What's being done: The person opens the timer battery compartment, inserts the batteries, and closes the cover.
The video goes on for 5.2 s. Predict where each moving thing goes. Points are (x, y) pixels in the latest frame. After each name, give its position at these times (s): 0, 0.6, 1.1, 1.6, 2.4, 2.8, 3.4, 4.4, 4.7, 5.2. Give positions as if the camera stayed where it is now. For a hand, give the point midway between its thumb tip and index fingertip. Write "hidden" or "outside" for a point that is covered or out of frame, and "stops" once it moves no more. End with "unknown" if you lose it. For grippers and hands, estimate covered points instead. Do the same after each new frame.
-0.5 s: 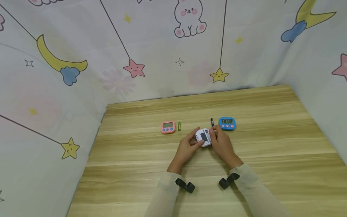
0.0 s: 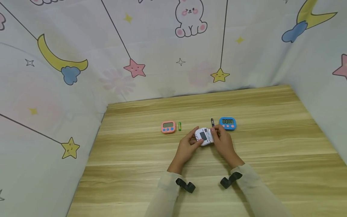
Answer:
white digital timer: (203, 137) (195, 131) stops
white battery cover: (211, 136) (207, 136) (203, 138) (204, 141) stops
left hand: (198, 133) (188, 128) stops
right hand: (208, 129) (206, 130) (202, 134) (201, 134) (200, 137) (200, 136) (202, 133) (207, 120) stops

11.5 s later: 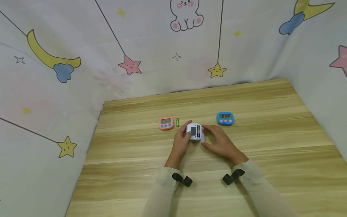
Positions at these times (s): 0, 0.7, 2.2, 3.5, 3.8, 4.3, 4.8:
white battery cover: (203, 139) (202, 138) (204, 135) (203, 132) stops
right hand: (199, 134) (199, 137) (200, 133) (202, 129) (202, 129) (201, 130) (202, 127)

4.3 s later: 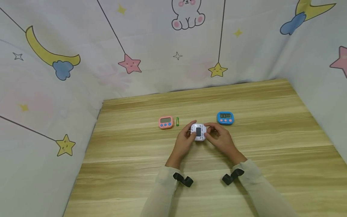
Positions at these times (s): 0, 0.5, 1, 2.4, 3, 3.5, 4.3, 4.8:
white digital timer: (198, 132) (199, 131) (198, 131) (199, 132) (199, 131) (197, 128) (198, 127) (200, 125)

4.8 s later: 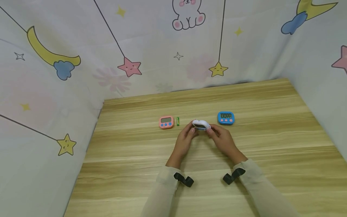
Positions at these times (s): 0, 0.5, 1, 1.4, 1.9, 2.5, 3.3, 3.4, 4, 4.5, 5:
left hand: (191, 124) (191, 126) (191, 124) (190, 125) (190, 125) (190, 126) (191, 127) (191, 126) (174, 119) (166, 119) (165, 120)
right hand: (203, 128) (204, 129) (204, 127) (202, 127) (202, 126) (200, 129) (201, 131) (201, 130) (201, 126) (198, 124) (196, 123)

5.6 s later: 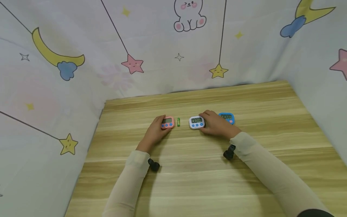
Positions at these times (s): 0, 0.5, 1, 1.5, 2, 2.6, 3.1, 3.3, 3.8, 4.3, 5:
pink digital timer: (168, 123) (168, 123) (173, 123) (185, 126) (194, 129) (196, 129) (196, 128) (197, 127) stops
left hand: (166, 121) (166, 122) (171, 122) (182, 125) (191, 128) (193, 128) (193, 128) (194, 127) (194, 127) (191, 125) (191, 125)

